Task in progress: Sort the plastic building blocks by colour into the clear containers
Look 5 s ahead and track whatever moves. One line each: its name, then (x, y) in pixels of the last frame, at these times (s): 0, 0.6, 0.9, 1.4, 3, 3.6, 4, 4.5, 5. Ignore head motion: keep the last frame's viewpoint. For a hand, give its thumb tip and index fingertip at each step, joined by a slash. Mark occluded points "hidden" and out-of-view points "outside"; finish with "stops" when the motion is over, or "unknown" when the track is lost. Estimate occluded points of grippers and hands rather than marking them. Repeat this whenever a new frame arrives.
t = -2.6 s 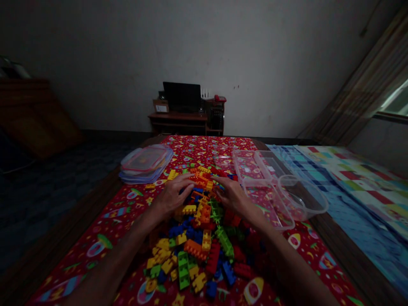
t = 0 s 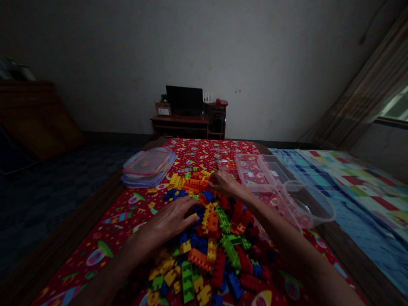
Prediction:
orange block: hidden hidden hidden hidden hidden (227, 202) (231, 154) (226, 166) (226, 166)
short orange block: hidden hidden hidden hidden (204, 207) (200, 200) (204, 201) (206, 201) (236, 181)
left hand: (197, 216)/(201, 206) (195, 221)/(201, 206) (196, 218)/(202, 206) (197, 217)/(203, 206) (207, 214)/(212, 203) (198, 192)/(204, 187) (202, 202)/(206, 195) (206, 203)/(207, 193) (211, 220)/(215, 208)
right hand: (211, 183)/(213, 185) (226, 166)/(228, 172) (215, 187)/(216, 186) (222, 179)/(217, 180) (238, 219)/(231, 211) (235, 197)/(230, 200) (240, 156)/(238, 164) (214, 205)/(206, 197) (242, 185)/(241, 193)

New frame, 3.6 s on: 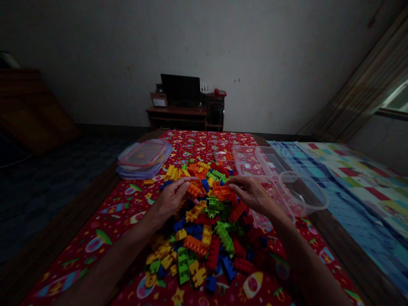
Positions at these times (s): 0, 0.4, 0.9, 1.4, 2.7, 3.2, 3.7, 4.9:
orange block: (221, 191) (226, 145) (221, 156) (221, 156) hidden hidden hidden hidden
short orange block: (195, 190) (199, 192) (200, 191) (231, 171) hidden hidden hidden hidden
green block: (214, 205) (214, 205) (214, 205) (213, 206) (206, 189) (246, 161) (275, 152) hidden
long yellow block: (196, 211) (196, 211) (196, 211) hidden hidden hidden hidden (199, 196)
left hand: (192, 182)/(199, 177) (197, 192)/(201, 186) (201, 193)/(202, 183) (206, 209)/(210, 198) (199, 193)/(202, 189) (202, 207)/(207, 202) (202, 205)/(208, 198) (194, 186)/(195, 187)
right hand: (230, 187)/(225, 190) (236, 147)/(234, 155) (208, 195)/(200, 187) (236, 175)/(236, 184) (211, 196)/(211, 194) (248, 167)/(249, 175) (277, 156)/(278, 158) (210, 194)/(208, 191)

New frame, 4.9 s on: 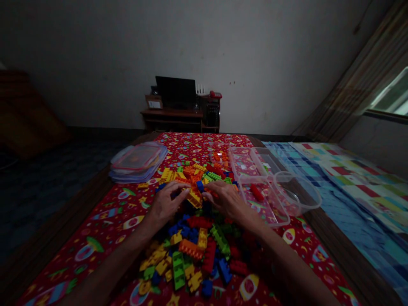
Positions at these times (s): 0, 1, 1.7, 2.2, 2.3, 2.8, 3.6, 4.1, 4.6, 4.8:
long yellow block: (194, 199) (219, 177) (250, 165) stops
long yellow block: hidden hidden (190, 205) (195, 203) (191, 202) (206, 191) hidden hidden hidden hidden
orange block: hidden hidden hidden hidden hidden hidden (199, 194) (202, 197) (204, 189) (217, 162)
left hand: (189, 189)/(190, 189) (181, 197)/(187, 193) (188, 191)/(189, 192) (189, 192)/(191, 189) (190, 193)/(192, 189) (188, 201)/(196, 189) (192, 196)/(193, 180) (196, 199)/(196, 195) (195, 198)/(198, 184) (187, 190)/(191, 183)
right hand: (205, 197)/(204, 193) (225, 181)/(225, 186) (256, 163)/(254, 161) (209, 206)/(204, 194) (202, 219)/(195, 207) (218, 203)/(211, 188) (207, 205)/(206, 202) (215, 204)/(209, 197) (213, 195)/(212, 190) (221, 166)/(223, 163)

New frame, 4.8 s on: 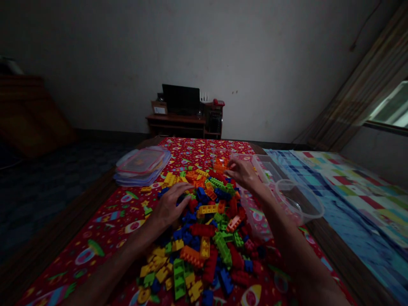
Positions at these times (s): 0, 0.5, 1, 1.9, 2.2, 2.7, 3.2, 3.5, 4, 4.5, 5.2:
small orange block: hidden hidden hidden (218, 185) (227, 151) hidden hidden hidden hidden hidden hidden
long blue block: hidden hidden hidden hidden (219, 197) (219, 197) (219, 197) (223, 209) (261, 173) hidden hidden
pile of multicoloured blocks: (199, 231) (199, 231) (199, 231) (199, 231) (199, 231) (199, 231) (199, 231) (199, 231) (199, 231) (199, 230) (204, 221)
left hand: (190, 195)/(194, 188) (182, 193)/(184, 183) (181, 192)/(183, 188) (194, 202)/(199, 201) (195, 204)/(199, 203) (193, 202)/(198, 203) (191, 200)/(195, 200) (189, 203)/(196, 201) (189, 201)/(195, 203) outside/(260, 298) (216, 216)/(223, 215)
right hand: (225, 172)/(227, 169) (219, 189)/(217, 186) (216, 198)/(212, 194) (217, 193)/(213, 190) (230, 157)/(227, 155) (225, 199)/(226, 197) (231, 193)/(226, 197) (226, 215)/(226, 208) (261, 180)/(257, 177) (291, 182)/(288, 177) (246, 191)/(242, 192)

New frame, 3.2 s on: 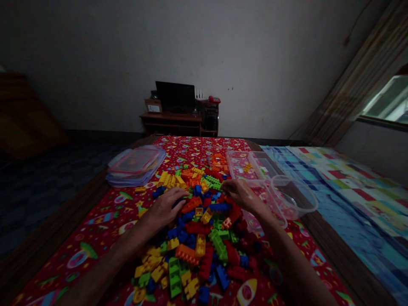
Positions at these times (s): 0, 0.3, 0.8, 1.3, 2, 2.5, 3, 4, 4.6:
long blue block: (219, 207) (217, 207) (255, 170) hidden hidden hidden hidden hidden hidden
pile of multicoloured blocks: (194, 229) (194, 229) (194, 229) (194, 228) (200, 219) (200, 223) (196, 219) (197, 225) (193, 226)
left hand: (185, 199)/(189, 198) (184, 202)/(191, 200) (184, 200)/(190, 201) outside/(254, 292) (211, 214)/(218, 212) (204, 245)/(218, 234) (210, 241)/(218, 232) (197, 194)/(198, 190) (174, 187)/(178, 185)
right hand: (226, 191)/(221, 195) (221, 212)/(221, 206) (255, 176)/(252, 174) (285, 178)/(283, 173) (241, 188)/(237, 189) (231, 193)/(227, 194) (224, 198)/(221, 200) (222, 198)/(218, 193) (226, 189)/(220, 185)

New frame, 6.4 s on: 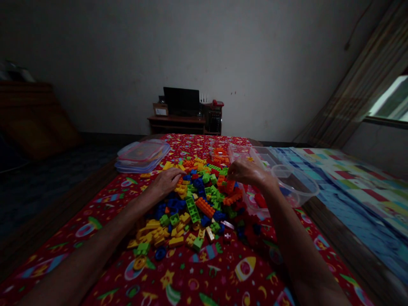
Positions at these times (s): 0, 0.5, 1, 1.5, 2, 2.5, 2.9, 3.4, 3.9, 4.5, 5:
small orange block: (229, 185) (234, 164) hidden hidden hidden hidden hidden hidden hidden hidden hidden
small blue block: hidden hidden hidden hidden hidden hidden (193, 176) (235, 156) hidden hidden hidden
small blue block: hidden hidden hidden hidden hidden hidden hidden hidden (194, 179) (198, 177) (249, 150)
left hand: (181, 175)/(187, 176) (181, 175)/(187, 176) (180, 175)/(187, 176) (190, 175)/(197, 173) (191, 186)/(197, 181) (187, 184)/(194, 179) (192, 182)/(192, 177) (196, 184)/(197, 179) (196, 185)/(199, 179) (197, 176)/(196, 164) (203, 184)/(207, 179)
right hand: (232, 178)/(230, 180) (237, 157)/(234, 159) unknown

